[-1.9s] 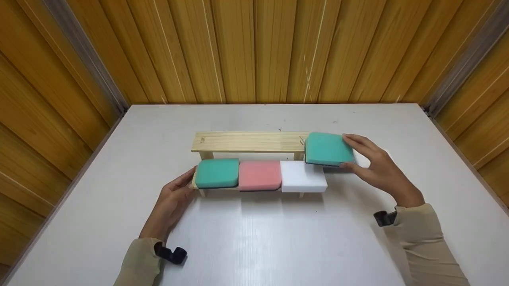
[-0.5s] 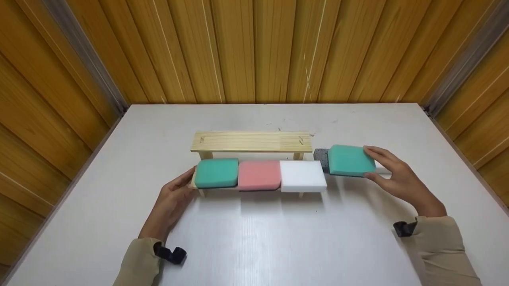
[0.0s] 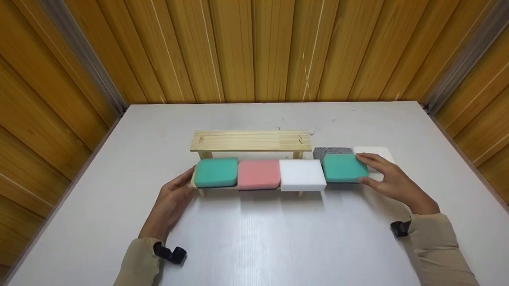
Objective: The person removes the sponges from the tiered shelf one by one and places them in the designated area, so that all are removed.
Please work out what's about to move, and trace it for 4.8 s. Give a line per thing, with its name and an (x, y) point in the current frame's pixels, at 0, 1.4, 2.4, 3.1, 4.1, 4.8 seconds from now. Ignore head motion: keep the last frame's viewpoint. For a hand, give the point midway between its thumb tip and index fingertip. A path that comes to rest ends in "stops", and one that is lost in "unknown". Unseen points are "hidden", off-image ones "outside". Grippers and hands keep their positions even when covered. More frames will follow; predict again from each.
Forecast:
green sponge: (345, 168) (339, 177) (340, 180) (336, 182) stops
right hand: (361, 171) (355, 179) (353, 180) (342, 175) (320, 178) (311, 178)

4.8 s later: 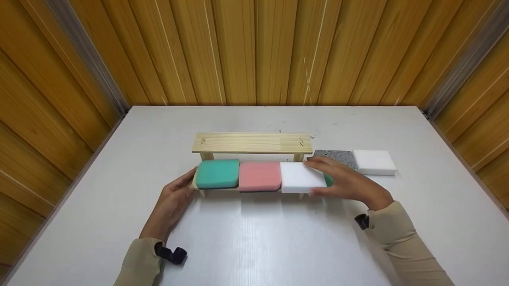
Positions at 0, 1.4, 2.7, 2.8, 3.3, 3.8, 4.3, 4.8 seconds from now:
white foam sponge: (304, 177) (306, 177) (324, 176) (327, 177) (337, 175) (345, 177) (351, 176) (362, 175)
right hand: (312, 180) (312, 181) (332, 180) (334, 180) (341, 179) (350, 179) (357, 179) (369, 180)

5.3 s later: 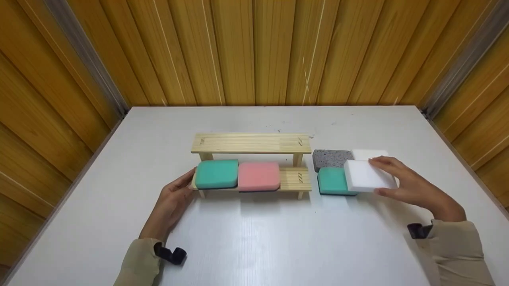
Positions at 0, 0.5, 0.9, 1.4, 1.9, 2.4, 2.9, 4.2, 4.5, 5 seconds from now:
white foam sponge: (371, 176) (377, 176) (381, 177) (384, 177) (386, 179) (385, 181) (383, 182) stops
right hand: (377, 179) (385, 179) (390, 180) (393, 180) (395, 182) (394, 185) (390, 187) (389, 187) (389, 187) (386, 182)

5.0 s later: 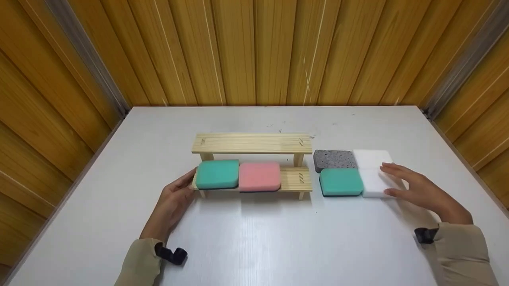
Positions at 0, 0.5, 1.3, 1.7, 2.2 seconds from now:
right hand: (387, 182) (372, 172) (337, 167) (318, 169) (298, 170)

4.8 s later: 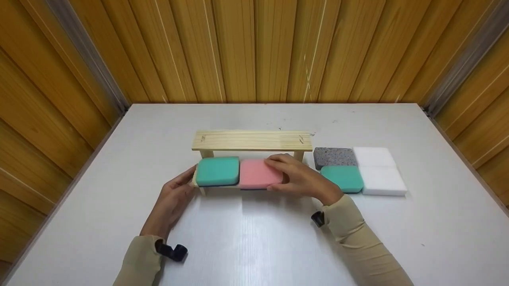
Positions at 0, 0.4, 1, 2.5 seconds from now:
pink sponge: (261, 173) (264, 175) (272, 176) (303, 181)
right hand: (271, 177) (274, 178) (282, 179) (312, 183)

